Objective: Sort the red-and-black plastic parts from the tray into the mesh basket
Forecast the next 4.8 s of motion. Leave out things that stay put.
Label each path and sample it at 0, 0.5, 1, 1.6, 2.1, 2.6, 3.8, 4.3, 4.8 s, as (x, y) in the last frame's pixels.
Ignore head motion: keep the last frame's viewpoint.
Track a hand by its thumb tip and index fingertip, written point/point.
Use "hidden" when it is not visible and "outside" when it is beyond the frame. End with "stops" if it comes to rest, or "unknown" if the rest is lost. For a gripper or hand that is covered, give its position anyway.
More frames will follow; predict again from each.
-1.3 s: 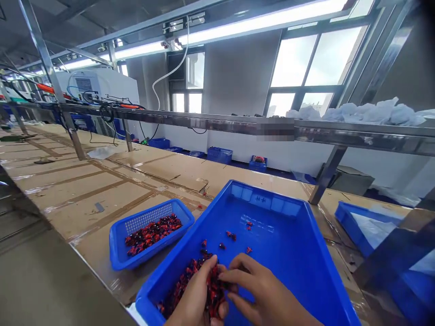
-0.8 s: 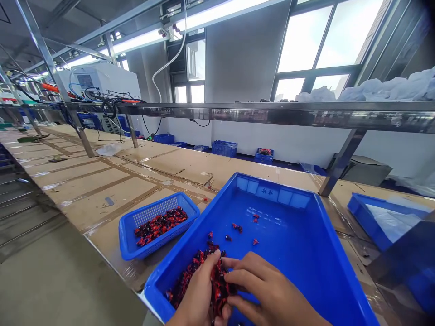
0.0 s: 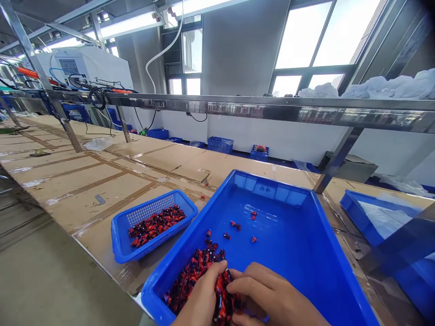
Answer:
handful of red-and-black plastic parts: (224, 297) (223, 294) (223, 297) (220, 287) (223, 295) (225, 297) (226, 293) (221, 312) outside
left hand: (228, 261)/(234, 278) (223, 260)/(236, 300) (224, 259)/(242, 290) (221, 255)/(245, 278) (225, 260)/(235, 294) (228, 255)/(244, 288) (222, 255)/(233, 292) outside (196, 301)/outside
right hand: (235, 321)/(227, 296) (239, 299)/(225, 277) (237, 296)/(227, 286) (238, 305)/(223, 302) (233, 306)/(236, 308) (239, 305)/(234, 300) (235, 291)/(225, 272) unknown

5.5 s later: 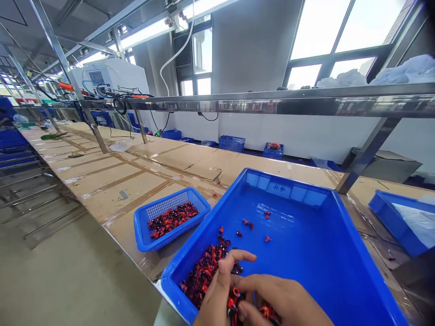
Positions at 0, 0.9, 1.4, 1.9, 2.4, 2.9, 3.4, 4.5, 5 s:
handful of red-and-black plastic parts: (235, 303) (231, 277) (226, 273) (157, 227) (198, 210) (265, 229) (256, 230) hidden hidden
left hand: (221, 254)/(251, 259) (226, 243)/(245, 267) (217, 238)/(235, 262) (161, 195)/(166, 205) (197, 195)/(205, 197) (267, 216)/(275, 222) (254, 208)/(277, 223) (199, 210)/(190, 216) unknown

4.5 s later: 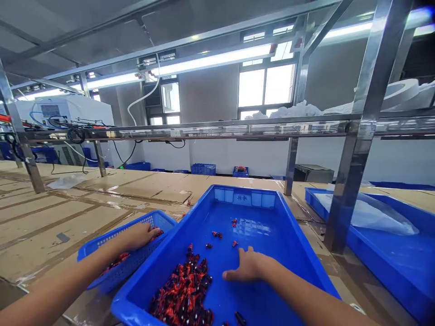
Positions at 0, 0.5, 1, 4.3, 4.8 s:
handful of red-and-black plastic parts: hidden hidden hidden (276, 213) (251, 214)
right hand: (223, 278)/(239, 249) (186, 298)/(179, 270) (180, 301)/(180, 295) (260, 187)/(268, 182) (251, 191)/(253, 189)

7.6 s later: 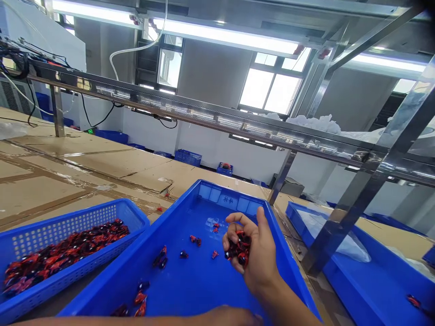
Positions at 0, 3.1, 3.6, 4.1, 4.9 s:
handful of red-and-black plastic parts: hidden hidden (209, 261) (205, 251) (205, 246)
right hand: (262, 207)/(231, 220) (44, 208)/(48, 197) (198, 202)/(200, 205) (202, 269)/(200, 239) (226, 230)/(224, 238)

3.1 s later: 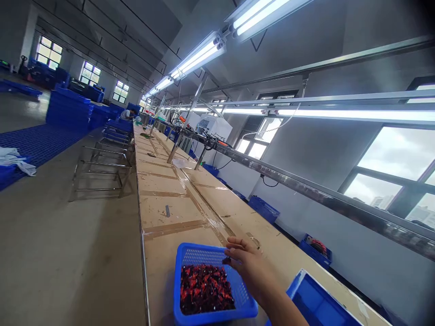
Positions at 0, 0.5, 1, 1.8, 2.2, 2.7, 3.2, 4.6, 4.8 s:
right hand: (232, 251)/(231, 241) outside outside outside outside outside outside outside outside

